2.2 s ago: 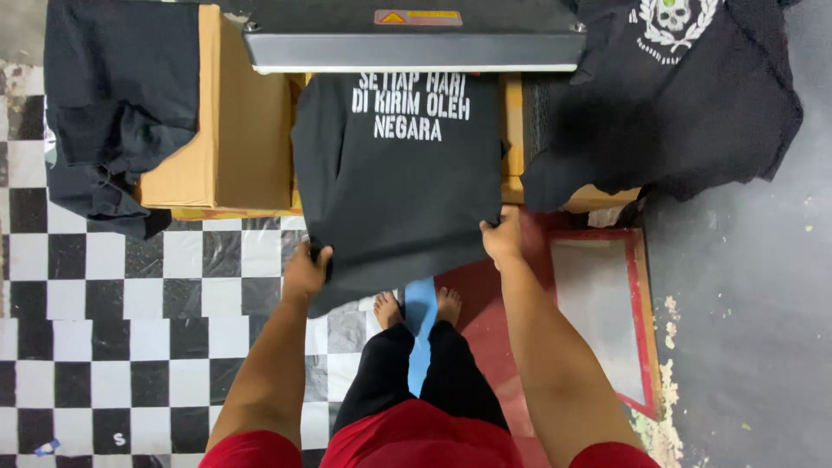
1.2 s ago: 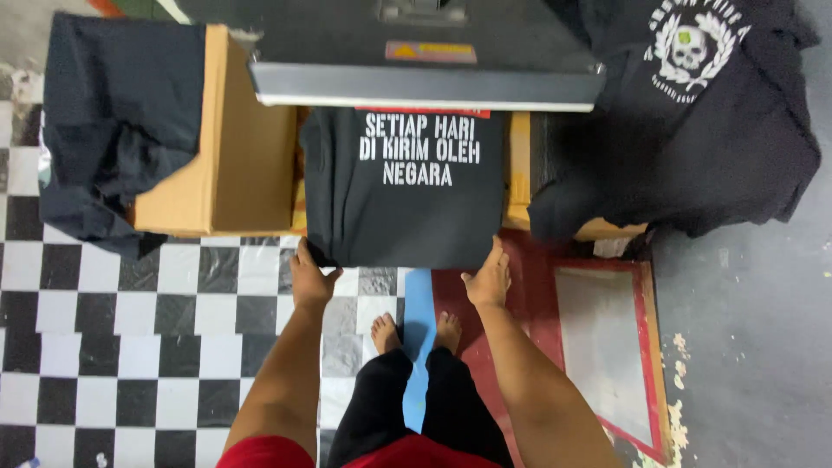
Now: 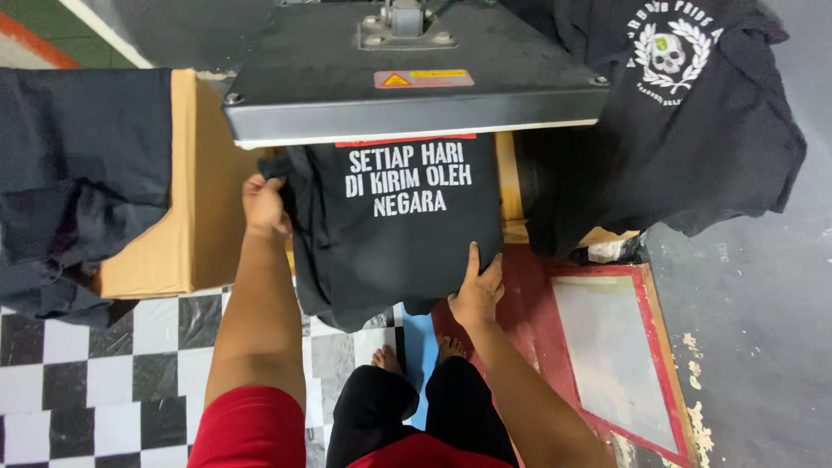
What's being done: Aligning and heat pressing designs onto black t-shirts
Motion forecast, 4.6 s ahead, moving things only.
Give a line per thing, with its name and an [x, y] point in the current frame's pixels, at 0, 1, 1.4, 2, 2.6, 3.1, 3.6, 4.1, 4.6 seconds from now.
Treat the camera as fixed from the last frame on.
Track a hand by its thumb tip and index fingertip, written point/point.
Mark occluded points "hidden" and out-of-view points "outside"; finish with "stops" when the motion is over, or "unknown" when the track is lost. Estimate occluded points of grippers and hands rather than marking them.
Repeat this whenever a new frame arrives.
black t-shirt with white text and red banner: [394, 218] [392, 214] [396, 193] [393, 191] [382, 164] [274, 111] stops
heat press upper plate with lever handle: [413, 68] [413, 68] [413, 68] [413, 68] [413, 68] [413, 68] [413, 68] [395, 57] [399, 77]
left hand: [279, 179]/[274, 177] [326, 305]/[291, 267] [326, 236]/[287, 192] [322, 282]/[312, 238] [369, 334]/[357, 281] [363, 347]/[353, 300] outside outside outside
right hand: [454, 294]/[477, 242] [462, 292]/[479, 245] [459, 226]/[474, 191] [464, 259]/[475, 220] [417, 311]/[424, 259] [431, 310]/[444, 302] unknown

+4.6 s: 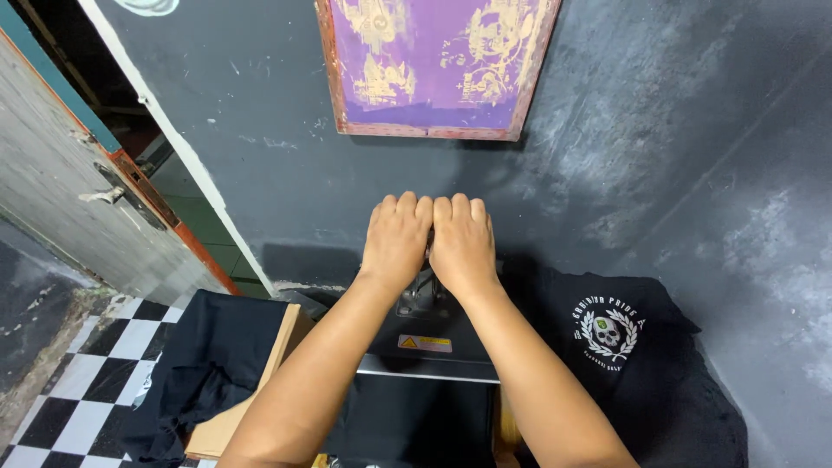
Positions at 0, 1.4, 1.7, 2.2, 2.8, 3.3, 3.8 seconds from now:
heat press upper plate with lever handle: [424, 325] [418, 351] [421, 353] [418, 349] [419, 355] stops
left hand: [420, 226]/[421, 220] [396, 438]/[408, 406] [399, 443]/[408, 420] [398, 422]/[400, 432] stops
right hand: [443, 220]/[440, 218] [413, 446]/[413, 408] [425, 442]/[416, 422] [424, 439]/[422, 435] [419, 444]/[421, 433] stops

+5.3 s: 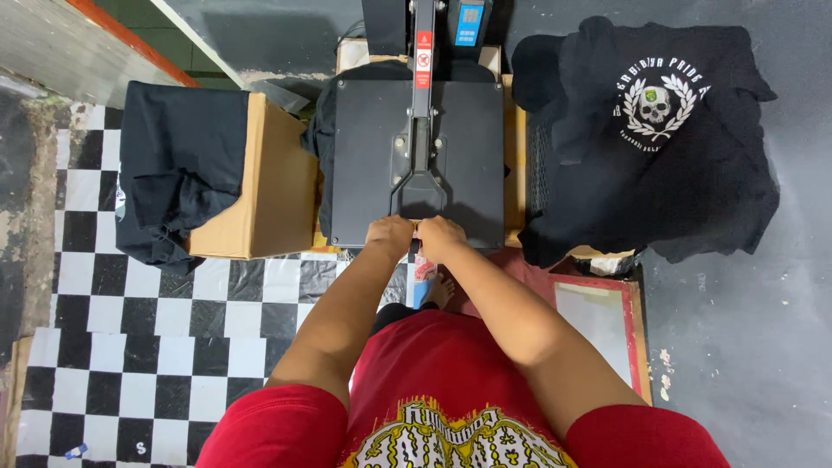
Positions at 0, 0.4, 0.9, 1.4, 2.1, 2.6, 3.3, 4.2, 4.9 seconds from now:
heat press upper plate with lever handle: [419, 162] [419, 163] [418, 163] [419, 162] [419, 165] [420, 161] [423, 153] [425, 143] [418, 115]
left hand: [397, 233]/[399, 238] [396, 233]/[398, 238] [397, 233]/[398, 236] [398, 232]/[399, 237] [399, 240]/[400, 240] [400, 241]/[408, 238] [404, 252]/[401, 240] [370, 127]/[371, 96] outside
right hand: [421, 253]/[424, 242] [422, 252]/[425, 242] [422, 251]/[426, 242] [422, 251]/[425, 240] [426, 251]/[427, 240] [425, 247]/[426, 239] [423, 251]/[424, 237] [428, 118]/[428, 85] outside

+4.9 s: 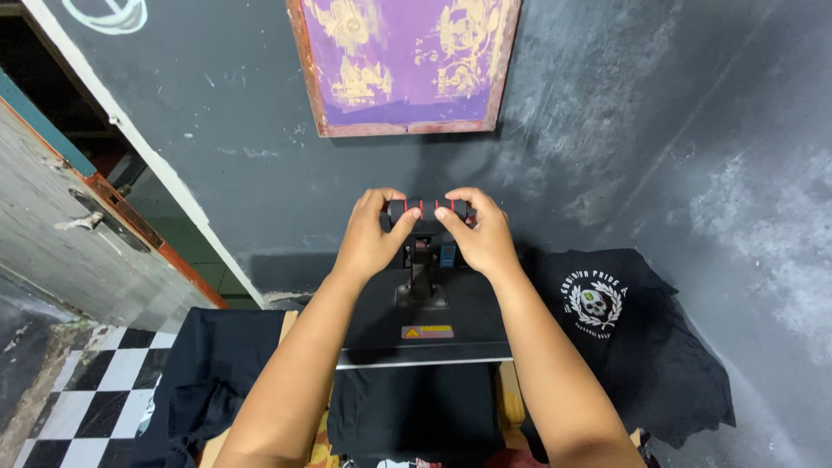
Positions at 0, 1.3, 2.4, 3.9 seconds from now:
black t-shirt with white text and red banner: [413, 408] [413, 408] [421, 373] [418, 405]
heat press upper plate with lever handle: [422, 312] [434, 294] stops
left hand: [416, 216]/[400, 201] [401, 284]/[402, 241] [387, 431]/[406, 393] [419, 444]/[420, 412]
right hand: [440, 215]/[448, 199] [478, 260]/[485, 226] [431, 415]/[434, 392] [421, 433]/[424, 410]

